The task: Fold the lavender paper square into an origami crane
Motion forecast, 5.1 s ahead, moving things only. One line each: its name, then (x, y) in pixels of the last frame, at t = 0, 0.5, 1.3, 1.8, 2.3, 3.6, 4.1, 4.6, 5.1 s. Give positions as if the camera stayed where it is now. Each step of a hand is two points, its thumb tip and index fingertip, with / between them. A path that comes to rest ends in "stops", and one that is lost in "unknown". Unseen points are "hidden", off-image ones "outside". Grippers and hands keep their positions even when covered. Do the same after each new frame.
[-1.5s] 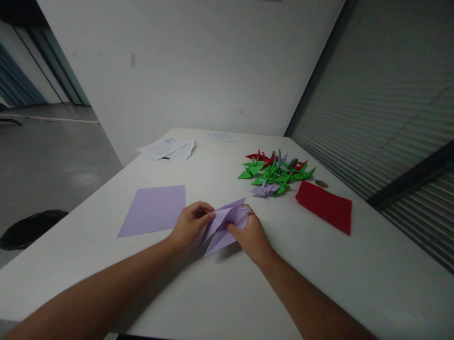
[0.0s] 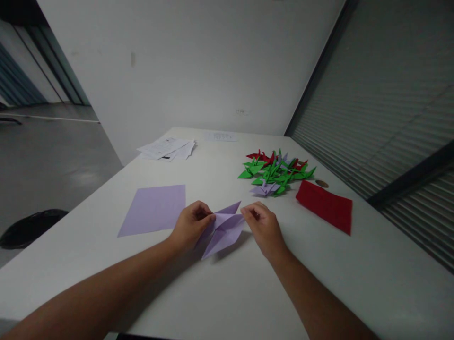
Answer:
partly folded lavender paper crane: (224, 229) (226, 230) (228, 233) (228, 234) (228, 236) (226, 246) (227, 251) stops
left hand: (216, 217)/(210, 216) (218, 217)/(214, 215) (221, 223)/(218, 218) (221, 225)/(222, 223) (222, 227)/(223, 225) (224, 225)/(224, 222) (229, 230)/(229, 230) (230, 233)/(222, 227) (229, 231)/(219, 229)
right hand: (242, 208)/(243, 217) (242, 213)/(240, 213) (242, 211)/(244, 212) (242, 213)/(246, 214) (243, 213)/(248, 216) (237, 217)/(246, 213) (234, 220)/(242, 215) (234, 219)/(240, 216) (230, 222)/(240, 215)

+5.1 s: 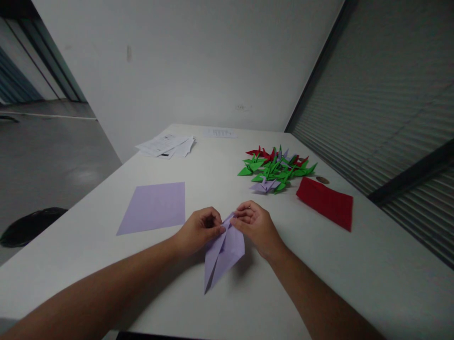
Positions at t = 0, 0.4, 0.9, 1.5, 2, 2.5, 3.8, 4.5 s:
partly folded lavender paper crane: (224, 249) (225, 249) (228, 254) (229, 257) (228, 258) (229, 259) (223, 265) (226, 254)
left hand: (228, 229)/(218, 227) (228, 229)/(218, 228) (230, 233)/(228, 219) (229, 227)/(229, 225) (229, 225)/(227, 226) (230, 225)/(226, 227) (230, 227)/(224, 230) (232, 238)/(223, 226)
right hand: (229, 220)/(239, 212) (229, 220)/(237, 220) (230, 218)/(233, 217) (229, 219)/(229, 220) (228, 221)/(230, 221) (226, 221)/(227, 221) (228, 225)/(228, 228) (233, 215)/(234, 221)

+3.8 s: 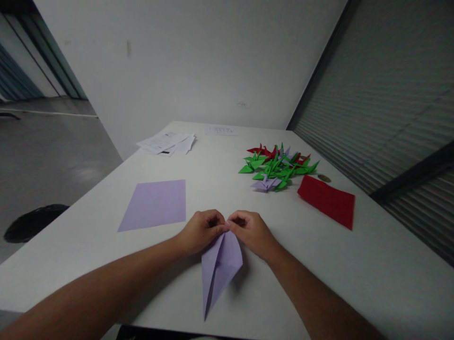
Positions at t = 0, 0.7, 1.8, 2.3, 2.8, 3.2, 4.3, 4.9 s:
partly folded lavender paper crane: (221, 263) (224, 253) (233, 236) (237, 228) (239, 228) (240, 227) (225, 253) (226, 225)
left hand: (229, 226)/(223, 229) (230, 237)/(222, 225) (222, 242)/(219, 234) (218, 246)/(214, 237) (216, 253)/(217, 240) (211, 253)/(217, 242) (224, 238)/(215, 235) (215, 217)/(207, 204)
right hand: (226, 224)/(227, 226) (232, 214)/(233, 219) (245, 205)/(245, 210) (250, 202)/(250, 207) (254, 200)/(254, 204) (256, 199)/(257, 203) (226, 220)/(226, 224) (234, 220)/(231, 213)

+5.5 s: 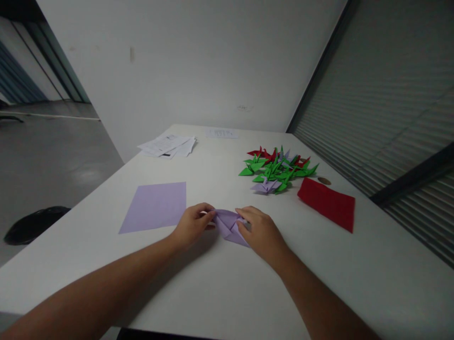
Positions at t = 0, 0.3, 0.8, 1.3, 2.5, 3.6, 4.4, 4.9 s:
partly folded lavender paper crane: (231, 228) (232, 232) (233, 239) (230, 234) (232, 240) (226, 232) (225, 230) (232, 240)
left hand: (220, 212)/(216, 215) (223, 216)/(219, 215) (224, 221)/(218, 222) (221, 213)/(217, 214) (216, 224)/(217, 222) (216, 212)/(210, 210) (219, 212)/(209, 207) (221, 215)/(211, 214)
right hand: (239, 221)/(232, 211) (239, 221)/(233, 218) (236, 224)/(233, 227) (231, 224)/(225, 221) (236, 226)/(232, 228) (231, 231)/(221, 222) (232, 238)/(219, 220) (232, 218)/(234, 230)

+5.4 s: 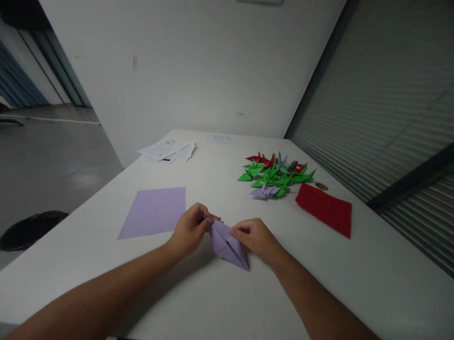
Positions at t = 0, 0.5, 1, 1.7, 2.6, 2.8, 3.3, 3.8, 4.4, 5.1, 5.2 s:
partly folded lavender paper crane: (228, 244) (228, 243) (227, 242) (228, 240) (229, 225) (225, 228) (228, 239) (232, 235) (228, 233) stops
left hand: (217, 218)/(208, 218) (216, 216)/(206, 216) (215, 214)/(205, 214) (215, 214)/(205, 212) (224, 231)/(215, 213) (226, 227)/(214, 213) (209, 219)/(209, 221) (222, 256)/(231, 236) (220, 243)/(228, 238) (213, 245)/(227, 240) (213, 245)/(227, 240)
right hand: (229, 231)/(228, 237) (229, 229)/(232, 238) (230, 227)/(232, 237) (233, 223)/(233, 232) (232, 218)/(233, 226) (228, 221)/(233, 233) (232, 234)/(238, 242) (247, 219)/(240, 217) (236, 234)/(225, 222) (237, 235)/(224, 228) (238, 234)/(224, 229)

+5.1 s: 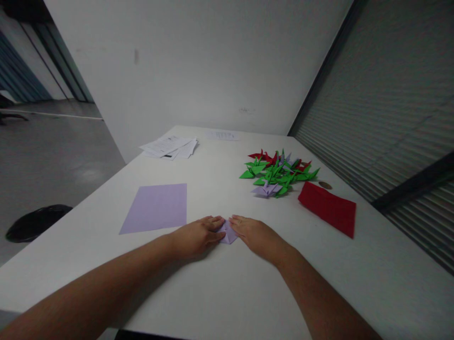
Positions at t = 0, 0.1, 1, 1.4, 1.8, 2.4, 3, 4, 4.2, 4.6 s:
partly folded lavender paper crane: (228, 231) (228, 232) (227, 234) (225, 233) (226, 233) (230, 228) (233, 236) (223, 226) stops
left hand: (213, 242)/(227, 237) (213, 241)/(228, 237) (211, 256)/(218, 237) (205, 263)/(211, 241) (202, 269)/(209, 249) (204, 244)/(212, 232) (215, 244)/(225, 227) (225, 223)/(218, 214) (224, 221)/(216, 214) (226, 226)/(218, 215)
right hand: (238, 232)/(225, 225) (239, 232)/(224, 226) (250, 238)/(236, 229) (253, 240)/(240, 232) (256, 242)/(246, 233) (250, 226)/(251, 230) (237, 225)/(233, 222) (227, 222)/(232, 217) (226, 221)/(231, 219) (224, 223)/(229, 231)

